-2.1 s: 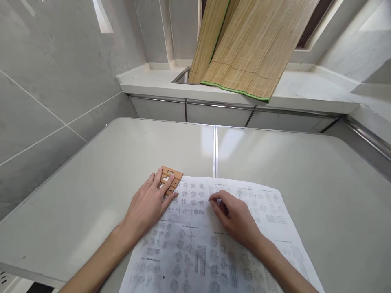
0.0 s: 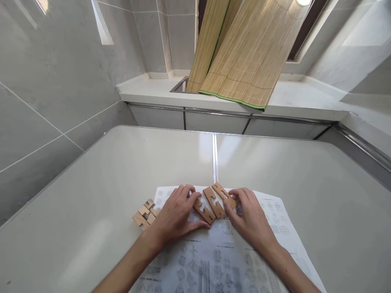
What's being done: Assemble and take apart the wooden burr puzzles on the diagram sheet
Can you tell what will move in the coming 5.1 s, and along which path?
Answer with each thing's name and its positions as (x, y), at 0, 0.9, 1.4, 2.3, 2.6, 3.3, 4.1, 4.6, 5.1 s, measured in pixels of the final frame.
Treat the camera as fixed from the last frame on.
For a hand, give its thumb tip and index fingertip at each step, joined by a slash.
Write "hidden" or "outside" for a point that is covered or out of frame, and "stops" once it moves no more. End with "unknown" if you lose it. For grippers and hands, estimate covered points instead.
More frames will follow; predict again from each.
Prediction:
flat notched wooden slat marked 1: (203, 212) (214, 211) (211, 202) (213, 203) (212, 203) (215, 201) (216, 197) stops
flat wooden slat with slot: (224, 195) (222, 192) (227, 191) (222, 194) (221, 194) (224, 192) (211, 198) (207, 197) (207, 196)
left hand: (209, 227)/(202, 200) (213, 213)/(208, 228) (210, 208)/(206, 219) (213, 209)/(213, 219) (212, 207)/(211, 218) (212, 205)/(213, 218) (211, 205)/(208, 219) (209, 204)/(215, 216) (209, 203)/(214, 214)
right hand: (227, 201)/(229, 199) (227, 199)/(227, 195) (230, 195)/(232, 203) (229, 205)/(219, 189) (229, 207)/(218, 190) (231, 207)/(223, 186) (223, 213)/(211, 193) (226, 215)/(212, 200) (226, 215)/(212, 199)

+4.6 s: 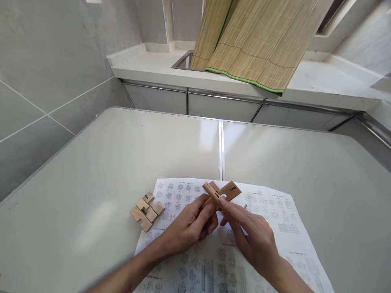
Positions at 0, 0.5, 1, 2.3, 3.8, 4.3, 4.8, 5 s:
flat notched wooden slat marked 1: (224, 195) (225, 194) (222, 190) (220, 190) (247, 245) (242, 235) (238, 239) (240, 244)
flat wooden slat with slot: (215, 195) (214, 194) (216, 198) (211, 195) (243, 245) (234, 246) (229, 246) (229, 248)
flat notched wooden slat marked 3: (214, 186) (214, 186) (214, 186) (246, 182) (243, 216) (239, 228) (242, 231) (243, 233)
left hand: (217, 204)/(222, 215) (217, 202)/(221, 213) (214, 201)/(221, 207) (208, 201)/(212, 208) (227, 236)/(231, 241) (222, 230)/(228, 232) (223, 216)/(221, 225) (223, 217)/(220, 224)
right hand: (235, 214)/(223, 201) (234, 213)/(222, 200) (230, 215)/(223, 198) (251, 187)/(247, 186) (239, 209)/(235, 210) (230, 210)/(226, 211) (235, 213)/(234, 226) (234, 217)/(237, 228)

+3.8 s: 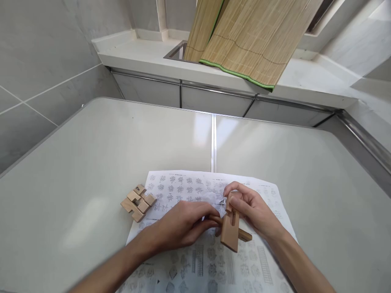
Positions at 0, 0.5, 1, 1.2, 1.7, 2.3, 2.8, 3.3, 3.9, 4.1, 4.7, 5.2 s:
flat notched wooden slat marked 1: (234, 230) (229, 222) (226, 224) (227, 229) (229, 191) (260, 173) stops
flat wooden slat with slot: (230, 230) (222, 232) (217, 232) (217, 234) (222, 179) (267, 174) stops
flat notched wooden slat marked 3: (230, 203) (227, 215) (229, 218) (230, 219) (230, 183) (262, 172) stops
notched wooden block: (131, 210) (131, 210) (131, 210) (131, 210) (131, 210) (131, 210) (131, 210) (131, 210) (134, 212) (134, 212) (137, 207) (141, 205)
notched wooden block marked 3: (145, 195) (145, 195) (145, 195) (145, 195) (145, 195) (145, 195) (145, 195) (145, 195) (146, 195) (145, 196) (149, 192) (155, 190)
notched wooden block marked 2: (138, 202) (138, 202) (138, 202) (138, 202) (138, 202) (138, 202) (138, 202) (138, 202) (139, 203) (140, 203) (143, 199) (148, 197)
left hand: (215, 223)/(219, 228) (211, 218)/(216, 220) (212, 205)/(210, 213) (212, 204)/(209, 212) (192, 178)/(202, 178) (191, 177)/(197, 180) (177, 189)/(176, 191) (153, 216)/(145, 179) (149, 219)/(147, 181) (150, 220)/(149, 185) (152, 211)/(150, 192) (159, 209)/(150, 194)
right hand: (227, 197)/(224, 199) (219, 199)/(215, 201) (223, 201)/(223, 214) (222, 205)/(225, 216) (237, 194)/(231, 201) (243, 178)/(244, 182) (231, 187)/(231, 184) (232, 191)/(233, 186) (231, 190)/(233, 186) (230, 190)/(232, 185) (222, 189)/(219, 194) (219, 185)/(217, 191)

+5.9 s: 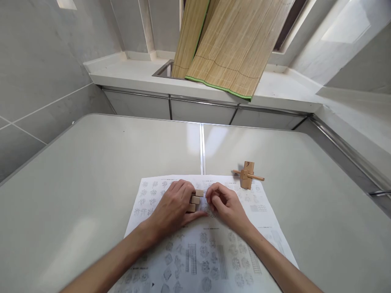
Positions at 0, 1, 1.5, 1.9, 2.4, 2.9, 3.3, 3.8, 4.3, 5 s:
notched wooden block: (191, 208) (174, 195) (175, 188) (187, 208) (188, 227) (195, 235) (196, 229) (191, 211) (184, 201) (187, 215)
notched wooden block marked 3: (198, 194) (199, 187) (209, 182) (202, 201) (186, 226) (193, 222) (192, 214) (184, 200) (177, 192) (185, 202)
notched wooden block marked 2: (195, 200) (188, 199) (188, 199) (188, 199) (188, 199) (188, 199) (188, 199) (194, 201) (197, 198) (199, 210)
left hand: (208, 213)/(194, 200) (174, 198)/(176, 196) (172, 190)/(184, 195) (182, 199)/(185, 211) (188, 207)/(187, 227) (194, 216)/(195, 236) (193, 216)/(190, 234) (183, 198)/(186, 216) (175, 187)/(180, 192) (181, 198)/(189, 200)
right hand: (211, 198)/(208, 200) (208, 190)/(206, 187) (218, 187)/(212, 181) (212, 196)/(204, 193) (198, 218)/(191, 215) (197, 220)/(195, 214) (202, 208)/(196, 204) (198, 210)/(193, 197) (204, 201)/(206, 203) (206, 197)/(199, 201)

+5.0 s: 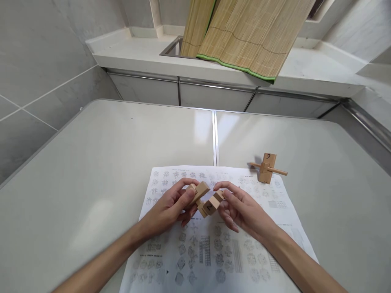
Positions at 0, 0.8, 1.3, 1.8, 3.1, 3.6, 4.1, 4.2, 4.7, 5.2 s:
notched wooden block: (201, 207) (207, 216) (206, 219) (206, 226) (205, 214) (206, 218) (230, 171) (241, 169) (247, 171) (247, 171)
notched wooden block marked 3: (199, 193) (205, 199) (206, 205) (208, 213) (198, 212) (199, 216) (227, 169) (238, 166) (244, 170) (244, 170)
notched wooden block marked 2: (214, 202) (216, 211) (219, 218) (215, 227) (212, 212) (213, 218) (236, 168) (246, 168) (252, 172) (252, 172)
left hand: (195, 189)/(202, 191) (201, 198)/(207, 197) (205, 206)/(206, 198) (207, 217)/(212, 208) (213, 238)/(215, 196) (211, 243)/(218, 198) (210, 219)/(203, 181) (210, 220)/(205, 183) (208, 211)/(210, 201) (207, 205)/(209, 208)
right hand: (222, 189)/(213, 192) (215, 197)/(199, 199) (214, 230)/(205, 208) (209, 242)/(205, 218) (218, 210)/(224, 227) (219, 208)/(219, 224) (236, 177)/(233, 191) (241, 173)/(239, 183) (228, 183)/(230, 194) (221, 188)/(223, 197)

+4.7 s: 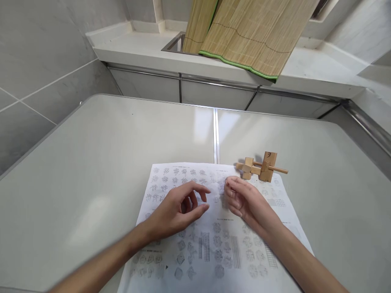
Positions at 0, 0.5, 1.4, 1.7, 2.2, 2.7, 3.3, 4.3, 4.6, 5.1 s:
left hand: (208, 207)/(210, 198) (207, 201)/(209, 204) stops
right hand: (228, 179)/(230, 190) (221, 184)/(223, 194) (222, 185)/(223, 196) (220, 185)/(222, 195) (221, 185)/(223, 195) (221, 185)/(224, 195) (222, 185)/(223, 195) (273, 164)/(269, 195) (298, 163)/(291, 193) (287, 161)/(294, 187)

